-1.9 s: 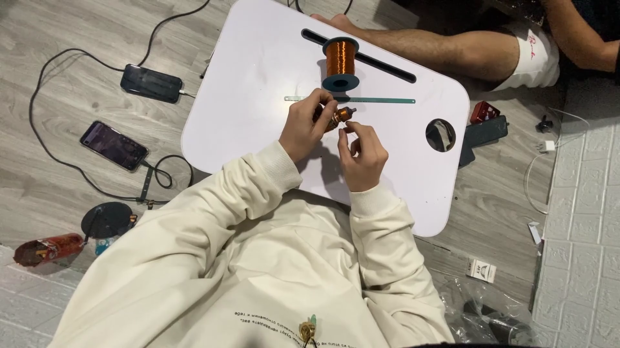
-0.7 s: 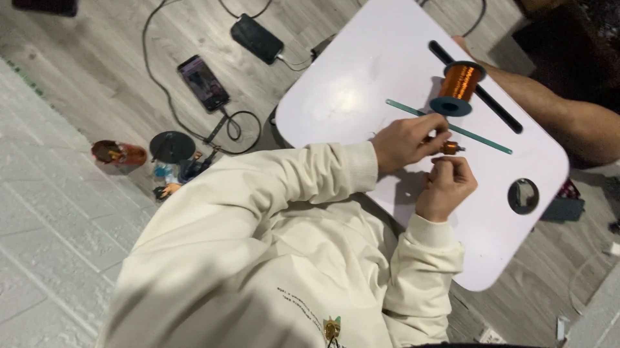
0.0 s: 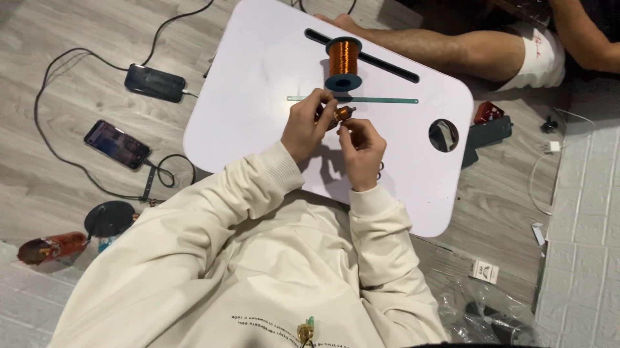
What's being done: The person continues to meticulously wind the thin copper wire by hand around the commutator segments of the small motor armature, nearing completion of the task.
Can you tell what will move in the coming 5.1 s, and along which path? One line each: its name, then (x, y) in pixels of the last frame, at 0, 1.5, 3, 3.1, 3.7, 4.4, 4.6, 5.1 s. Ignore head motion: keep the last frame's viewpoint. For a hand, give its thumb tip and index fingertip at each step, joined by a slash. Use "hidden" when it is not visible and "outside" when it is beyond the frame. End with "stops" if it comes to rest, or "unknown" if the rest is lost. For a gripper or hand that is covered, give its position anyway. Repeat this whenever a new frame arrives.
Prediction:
small copper-wound motor armature: (338, 115) (341, 134) (355, 107) (355, 108) (353, 111) (347, 122) stops
left hand: (335, 102)/(332, 105) (339, 126)/(331, 130) (357, 88)/(352, 95) (355, 88)/(350, 96) (359, 87)/(355, 97) (362, 96)/(364, 109) (363, 100)/(359, 112) (352, 114)/(350, 113)
right hand: (343, 127)/(342, 123) (342, 132)/(338, 133) (364, 117)/(363, 115) (360, 117)/(360, 116) (357, 117)/(358, 118) (368, 118)/(366, 116) (366, 119)/(363, 118) (359, 120)/(358, 118)

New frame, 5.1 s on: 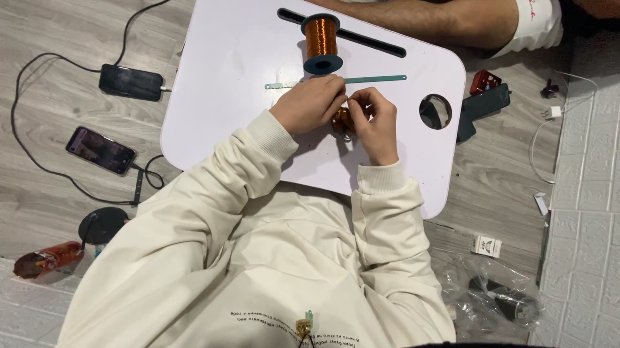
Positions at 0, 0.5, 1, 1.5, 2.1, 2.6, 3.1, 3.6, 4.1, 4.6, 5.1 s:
small copper-wound motor armature: (339, 104) (343, 92) (345, 99) (346, 92) (342, 84) (345, 83) (344, 91) (345, 93) (349, 91) (345, 92) (344, 89)
left hand: (343, 96)/(340, 95) (344, 76)/(338, 78) (350, 79)/(342, 85) (346, 78)/(340, 80) (340, 69)/(334, 74) (341, 66)/(340, 73) (342, 67)/(342, 76) (340, 70)/(341, 69) (354, 88)/(358, 80) (349, 91)/(354, 87) (346, 89)/(351, 93)
right hand: (351, 101)/(349, 99) (342, 104)/(342, 110) (348, 98)/(349, 106) (346, 102)/(350, 84) (347, 97)/(356, 82) (348, 92)/(345, 86) (348, 97)/(359, 67) (351, 96)/(356, 77) (359, 94)/(365, 77) (356, 97)/(361, 80) (350, 96)/(351, 84)

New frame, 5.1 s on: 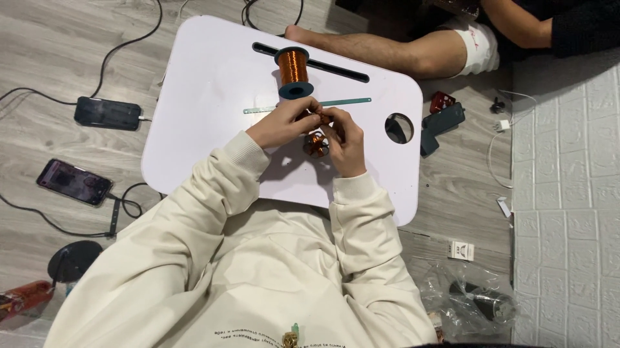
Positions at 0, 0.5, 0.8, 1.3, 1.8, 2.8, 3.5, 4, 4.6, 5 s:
small copper-wound motor armature: (316, 115) (319, 112) (320, 114) (318, 141) (316, 126) (320, 124) (310, 132) (316, 112) (314, 121) (314, 147)
left hand: (319, 116)/(323, 118) (322, 110)/(324, 110) (319, 112)/(325, 113) (322, 144)/(322, 140) (318, 129)/(314, 124) (324, 126)/(323, 124) (316, 138)/(315, 129) (324, 118)/(320, 106) (316, 121)/(322, 115) (317, 156)/(322, 143)
right hand: (322, 122)/(322, 111) (328, 120)/(339, 105) (325, 123)/(322, 127) (322, 128)/(323, 133) (325, 128)/(326, 132) (331, 121)/(328, 125) (320, 126)/(323, 132) (326, 123)/(324, 128) (323, 120)/(318, 124) (318, 132)/(317, 133)

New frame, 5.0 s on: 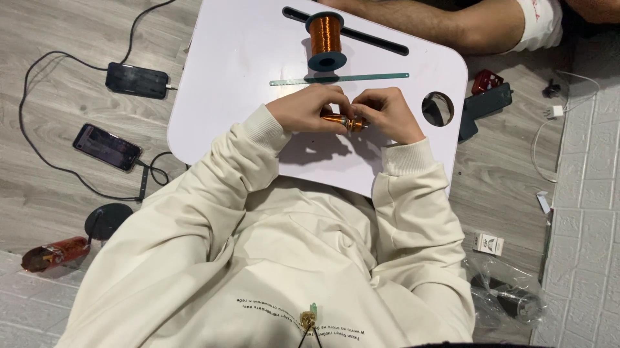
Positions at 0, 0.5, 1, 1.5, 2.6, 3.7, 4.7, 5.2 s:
small copper-wound motor armature: (344, 122) (342, 124) (342, 86) (337, 88) (334, 73) (340, 82) (339, 89) (339, 90)
left hand: (347, 131)/(353, 117) (340, 133)/(346, 113) (350, 93)/(351, 76) (349, 96)/(347, 79) (345, 79)/(346, 65) (350, 90)/(358, 61) (347, 99)/(353, 80) (341, 93)/(351, 87)
right hand: (349, 106)/(348, 107) (349, 104)/(351, 106) (352, 103)/(346, 106) (345, 97)/(341, 103) (352, 90)/(344, 91) (358, 90)/(351, 93) (355, 92)/(351, 99) (357, 94)/(354, 98)

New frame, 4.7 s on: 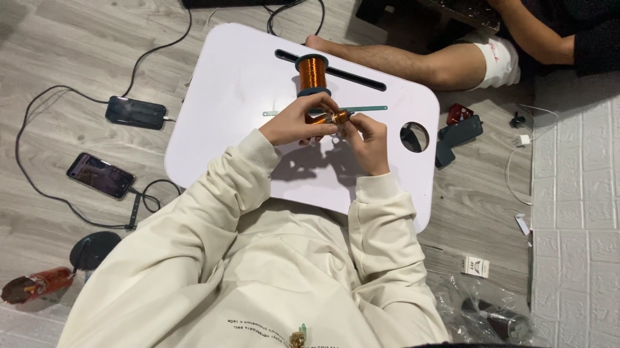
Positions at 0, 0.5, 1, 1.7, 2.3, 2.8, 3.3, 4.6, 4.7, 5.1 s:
small copper-wound motor armature: (329, 118) (329, 119) (329, 132) (327, 130) (333, 111) (326, 137) (323, 133) (326, 135) (327, 130) (327, 105)
left hand: (337, 127)/(341, 110) (331, 121)/(340, 117) (331, 121)/(343, 109) (332, 136)/(333, 121) (333, 113)/(338, 103) (329, 143)/(335, 120) (325, 142)/(326, 123) (326, 144)/(330, 121) (329, 141)/(331, 118) (331, 113)/(328, 93)
right hand: (344, 121)/(340, 127) (345, 123)/(343, 126) (342, 126)/(340, 125) (336, 124)/(336, 126) (340, 121)/(335, 124) (333, 138)/(332, 136) (330, 128)/(331, 131) (337, 128)/(336, 130) stops

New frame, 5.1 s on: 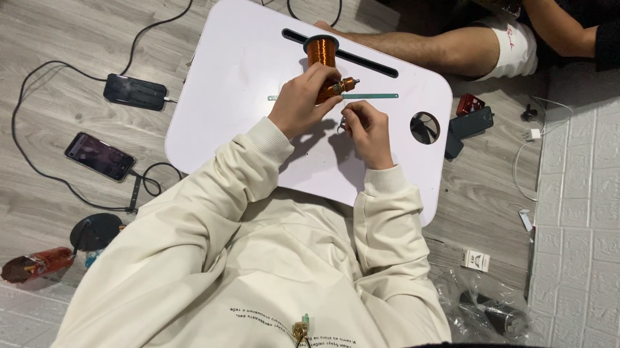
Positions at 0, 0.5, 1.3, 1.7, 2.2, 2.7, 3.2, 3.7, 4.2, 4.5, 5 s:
small copper-wound motor armature: (335, 89) (340, 103) (333, 121) (333, 128) (332, 114) (336, 92) (334, 117) (334, 103) (337, 106) (332, 117) (336, 96)
left hand: (339, 98)/(338, 76) (347, 108)/(352, 93) (337, 130)/(345, 100) (333, 136)/(345, 107) (334, 122)/(336, 108) (339, 99)/(340, 84) (343, 125)/(346, 110) (334, 110)/(335, 97) (344, 112)/(345, 99) (337, 124)/(338, 116) (337, 103)/(336, 91)

